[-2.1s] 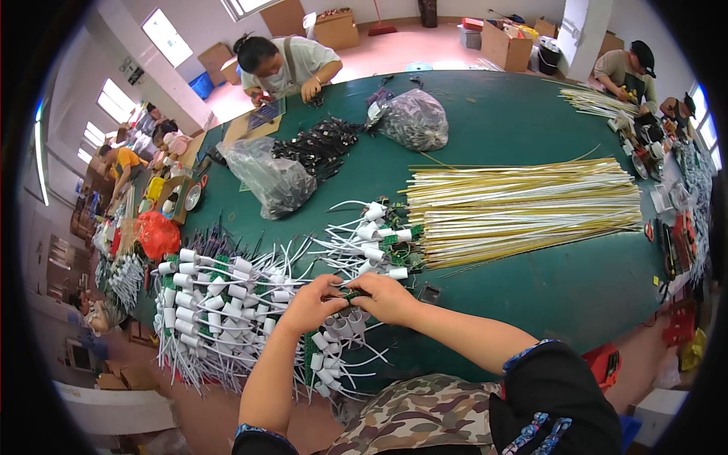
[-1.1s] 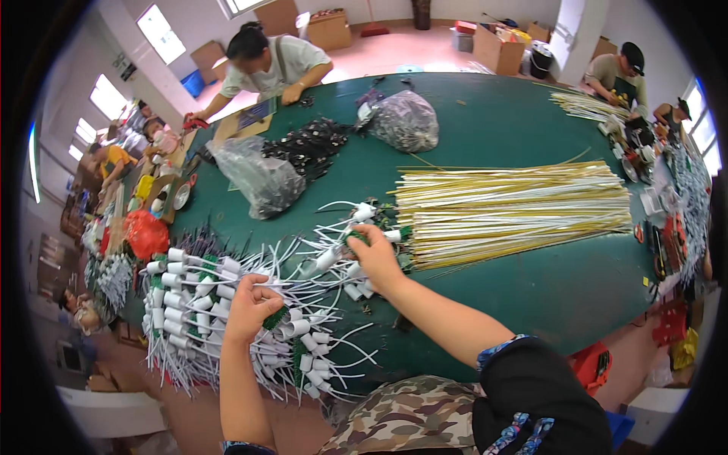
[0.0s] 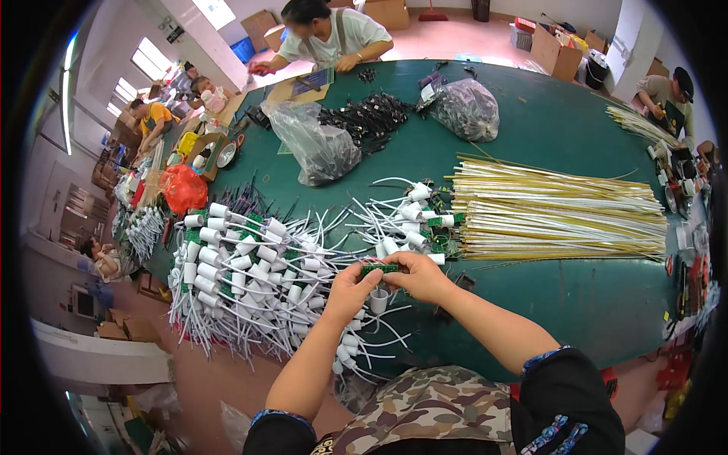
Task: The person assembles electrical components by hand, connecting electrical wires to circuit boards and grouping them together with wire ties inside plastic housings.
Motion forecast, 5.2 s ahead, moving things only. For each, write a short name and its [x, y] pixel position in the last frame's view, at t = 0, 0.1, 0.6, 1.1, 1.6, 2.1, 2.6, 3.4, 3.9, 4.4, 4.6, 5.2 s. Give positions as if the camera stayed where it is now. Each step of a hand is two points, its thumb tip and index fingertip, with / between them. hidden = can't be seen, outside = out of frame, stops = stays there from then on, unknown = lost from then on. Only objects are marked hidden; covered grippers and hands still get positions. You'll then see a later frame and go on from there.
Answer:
green circuit board strip with white sockets and wires: [379, 276] [379, 275] [384, 279] [384, 251] hidden hidden hidden hidden hidden hidden hidden hidden
green circuit board strip with white sockets and wires: [348, 345] [348, 345] [348, 345] [348, 345] [348, 345] [324, 313] [319, 345] [358, 333] [302, 334] [309, 336] [327, 331] [343, 311]
left hand: [377, 272]/[379, 273] [379, 268]/[383, 267] [385, 271]/[388, 272] [383, 245]/[376, 246] [445, 225]/[433, 200] [336, 333]/[329, 328] [343, 329]/[345, 318] [373, 305]/[369, 302] [313, 308]/[310, 304] [328, 310]/[325, 305] [353, 299]/[347, 286] [357, 289]/[354, 285]
right hand: [385, 275]/[383, 268] [385, 275]/[383, 267] [388, 276]/[383, 260] [382, 253]/[387, 245] [457, 220]/[473, 199] [343, 301]/[342, 293] [352, 328]/[346, 318] [381, 311]/[377, 292] [381, 218]/[389, 206] [426, 228]/[442, 206] [358, 318]/[347, 292] [372, 292]/[366, 278]

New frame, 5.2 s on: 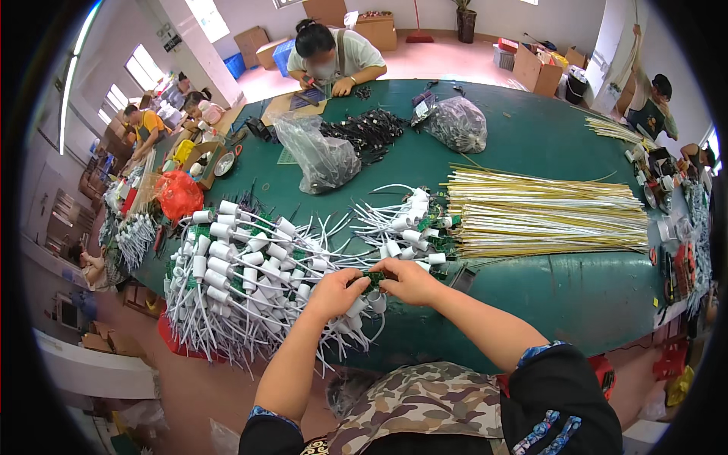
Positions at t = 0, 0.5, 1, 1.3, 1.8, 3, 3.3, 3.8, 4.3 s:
green circuit board strip with white sockets and wires: [371, 287] [374, 291] [341, 297] [371, 296] [375, 286] [331, 284] [344, 295] [375, 294] [376, 291]
left hand: [366, 283]/[362, 281] [368, 285]/[362, 287] [352, 276]/[339, 258] [376, 275]/[358, 244] [371, 283]/[364, 283] [329, 266]/[321, 257] [348, 280]/[337, 258] [374, 285]/[370, 284] [366, 277]/[362, 280]
right hand: [382, 286]/[375, 273] [374, 281]/[368, 267] [433, 222]/[439, 207] [372, 290]/[367, 274] [382, 284]/[379, 278] [400, 211]/[407, 208] [420, 232]/[429, 214] [379, 288]/[379, 276] [377, 285]/[378, 272]

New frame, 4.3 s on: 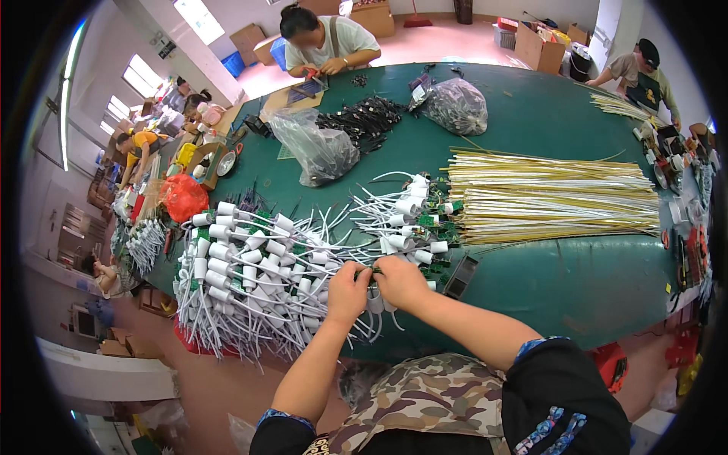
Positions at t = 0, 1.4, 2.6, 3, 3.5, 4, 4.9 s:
green circuit board strip with white sockets and wires: hidden hidden [172, 250] [281, 307] [370, 307] [360, 305] [364, 313]
left hand: [365, 270]/[361, 273] [402, 263]/[403, 248] [281, 362]/[279, 357] [236, 330]/[220, 301] [366, 299]/[358, 304] [355, 293]/[349, 294] [359, 307]/[356, 300]
right hand: [376, 277]/[377, 264] [397, 213]/[395, 201] [159, 225]/[160, 213] [287, 275]/[279, 261] [374, 305]/[373, 285] [364, 297]/[365, 286] [368, 308]/[362, 299]

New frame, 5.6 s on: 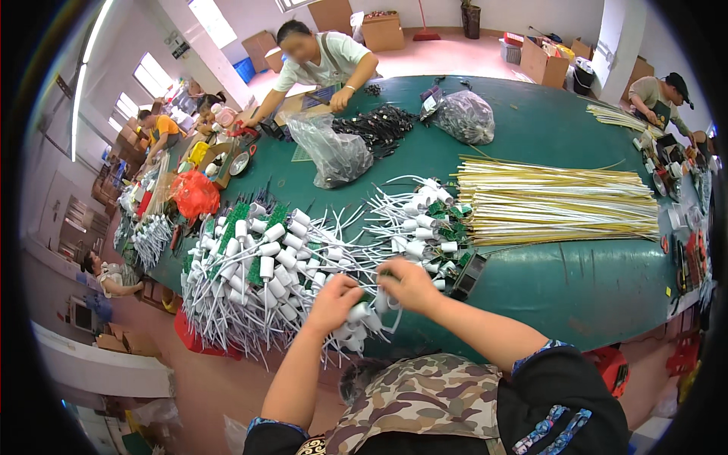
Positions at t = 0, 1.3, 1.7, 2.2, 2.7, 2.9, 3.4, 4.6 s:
green circuit board strip with white sockets and wires: [357, 316] [373, 305] [365, 300] [348, 308] [374, 287] [376, 298] [347, 296] [377, 246]
left hand: [359, 291]/[355, 290] [374, 297]/[366, 290] [359, 292]/[357, 293] [345, 294]/[337, 284] [375, 280]/[370, 280] [379, 287]/[369, 282] [334, 276]/[331, 279] [372, 263]/[361, 244]
right hand: [381, 279]/[383, 271] [380, 298]/[371, 286] [374, 290]/[377, 283] [401, 256]/[403, 233] [382, 283]/[376, 271] [378, 291]/[373, 279] [384, 242]/[388, 234] [374, 244]/[374, 233]

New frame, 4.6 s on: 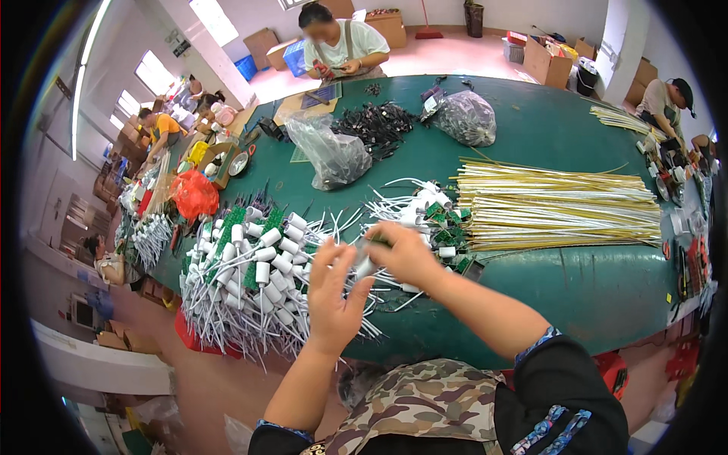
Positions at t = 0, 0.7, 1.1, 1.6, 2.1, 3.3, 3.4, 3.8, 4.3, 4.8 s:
green circuit board strip with white sockets and wires: hidden [274, 224] [278, 225] [277, 335] [378, 316] [363, 324] [357, 323] [342, 321] [371, 311] [372, 309]
small green circuit board with white socket: hidden hidden hidden hidden hidden [372, 294] [369, 283] [424, 219] hidden hidden
left hand: [365, 272]/[354, 253] [333, 341]/[331, 336] [308, 371]/[304, 366] [287, 351]/[265, 314] [376, 300]/[374, 300] [359, 301]/[359, 308] [345, 302]/[347, 309] [327, 303]/[330, 308] [369, 304]/[365, 298] [371, 301]/[368, 297]
right hand: [368, 251]/[368, 239] [373, 209]/[376, 198] [280, 219]/[280, 199] [305, 316]/[290, 298] [385, 303]/[383, 291] [368, 301]/[370, 297] [368, 267]/[368, 254] [425, 219]/[431, 210] [379, 309]/[366, 293] [380, 305]/[371, 293]

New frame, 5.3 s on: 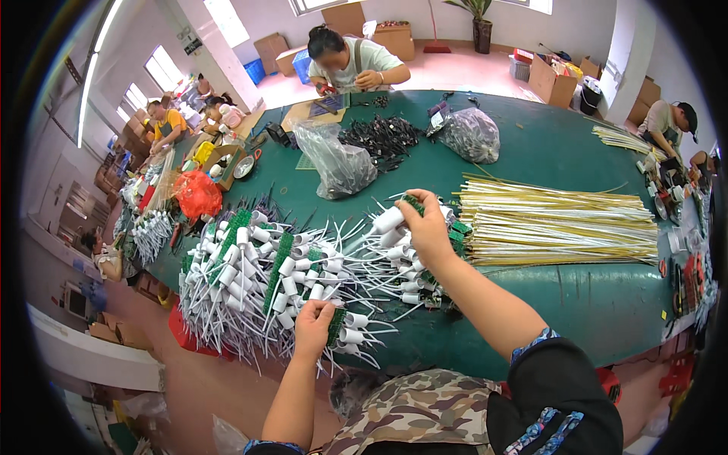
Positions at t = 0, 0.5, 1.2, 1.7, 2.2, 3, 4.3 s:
green circuit board strip with white sockets and wires: [342, 326] [370, 319] [385, 316] [347, 311] [359, 309] [379, 304] hidden
left hand: [331, 305]/[331, 308] [373, 308]/[361, 288] [381, 305]/[375, 303] [339, 297]/[333, 299] [355, 301]/[349, 298] [383, 303]/[379, 299] [439, 269]/[435, 228]
right hand: [402, 203]/[406, 196] [386, 307]/[377, 284] [387, 315]/[378, 304] [416, 194]/[419, 187] [436, 235]/[445, 211] [384, 309]/[377, 293] [484, 258]/[492, 243]

